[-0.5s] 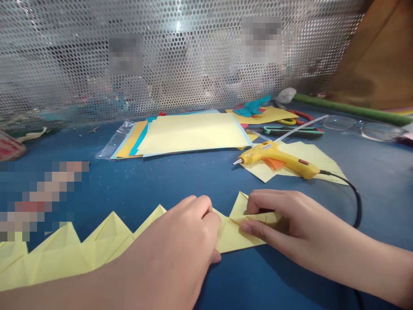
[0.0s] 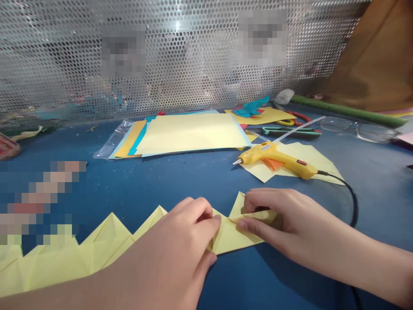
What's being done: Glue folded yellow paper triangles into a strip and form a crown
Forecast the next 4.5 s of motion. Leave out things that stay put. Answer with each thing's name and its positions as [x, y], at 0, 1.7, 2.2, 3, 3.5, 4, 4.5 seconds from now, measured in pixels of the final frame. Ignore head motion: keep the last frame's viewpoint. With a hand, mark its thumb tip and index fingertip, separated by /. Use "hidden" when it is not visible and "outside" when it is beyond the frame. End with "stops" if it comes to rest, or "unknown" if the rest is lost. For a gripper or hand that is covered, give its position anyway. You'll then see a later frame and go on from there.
yellow folded paper crown strip: [129, 246] [131, 261] [131, 260] [132, 256] [128, 249] [125, 243] [126, 241]
yellow hot glue gun: [274, 156] [274, 156] [274, 156] [275, 155] [282, 132] [284, 151] [288, 175]
left hand: [199, 243]/[217, 250] [219, 269]/[232, 256] [237, 281]/[236, 248] [242, 265]/[241, 233] [219, 233]/[232, 229] [214, 225]/[229, 209] [215, 227]/[230, 207]
right hand: [237, 218]/[255, 229] [240, 232]/[249, 233] [238, 243]/[250, 236] [266, 165]/[287, 161] [278, 157]/[285, 155] unknown

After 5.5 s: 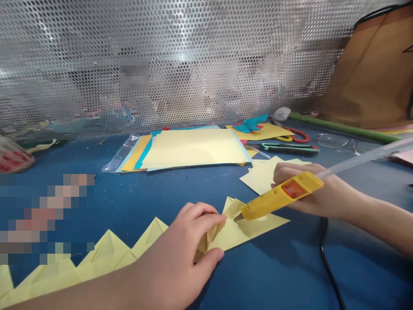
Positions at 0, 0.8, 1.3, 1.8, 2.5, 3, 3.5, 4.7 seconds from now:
yellow hot glue gun: [285, 195] [291, 191] [288, 189] [287, 186] [284, 191] [286, 185] [288, 179] [287, 159]
left hand: [217, 245]/[231, 223] [217, 248]/[231, 224] [218, 249]/[230, 224] [218, 249]/[230, 223] [219, 252]/[231, 225] [219, 251]/[230, 222] [217, 252]/[228, 212] [208, 262]/[242, 232]
right hand: [271, 193]/[284, 191] [275, 190]/[293, 192] [276, 190]/[294, 191] [276, 189]/[293, 190] [273, 190]/[290, 192] [271, 189]/[283, 190] [278, 187]/[282, 184] [278, 165]/[280, 158]

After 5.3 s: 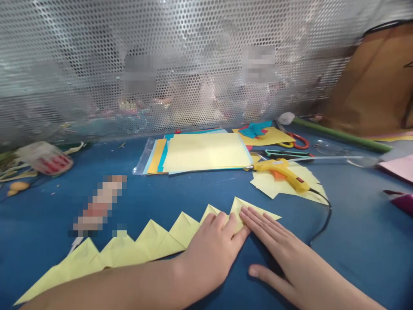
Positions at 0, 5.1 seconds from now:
yellow folded paper crown strip: [155, 242] [202, 248]
right hand: [246, 263]/[244, 215] [315, 269]/[297, 224]

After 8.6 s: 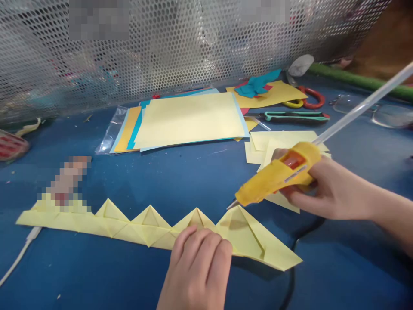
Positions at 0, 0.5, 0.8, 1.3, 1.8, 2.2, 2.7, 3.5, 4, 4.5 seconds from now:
yellow hot glue gun: [282, 173] [268, 203] [270, 204] [270, 203] [273, 208] [273, 210] [270, 204] [274, 206] [276, 206] [274, 211]
right hand: [276, 190]/[277, 192] [258, 201]/[274, 200] [258, 200]/[275, 203] [259, 197]/[275, 202] [261, 194]/[274, 199] [260, 196]/[273, 201] [258, 198]/[273, 200] [257, 197]/[276, 200] [259, 200]/[279, 200] [258, 204]/[275, 203]

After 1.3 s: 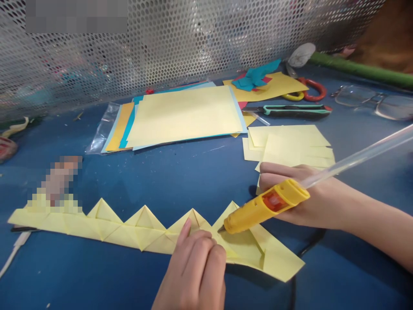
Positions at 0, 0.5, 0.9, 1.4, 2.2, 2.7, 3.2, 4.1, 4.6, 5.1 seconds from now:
yellow folded paper crown strip: [144, 230] [144, 230] [145, 230] [144, 230] [145, 231] [145, 231] [145, 231] [143, 236] [133, 252] [127, 253]
yellow hot glue gun: [268, 205] [272, 210] [272, 213] [269, 205] [274, 208] [276, 209] [274, 213] [288, 150] [286, 141] [311, 150]
left hand: [205, 254]/[224, 259] [202, 255]/[225, 261] [203, 255]/[225, 261] [200, 257]/[224, 261] [203, 253]/[225, 262] [203, 254]/[225, 263] [203, 254]/[225, 261] [205, 256]/[229, 256] [198, 264]/[223, 270] [220, 303]/[226, 261]
right hand: [257, 197]/[275, 202] [259, 193]/[273, 198] [259, 196]/[272, 201] [256, 198]/[272, 200] [255, 197]/[275, 199] [257, 201]/[279, 199] [256, 205]/[274, 203] [269, 166]/[294, 165] [271, 146]/[311, 156] [265, 261]/[262, 242]

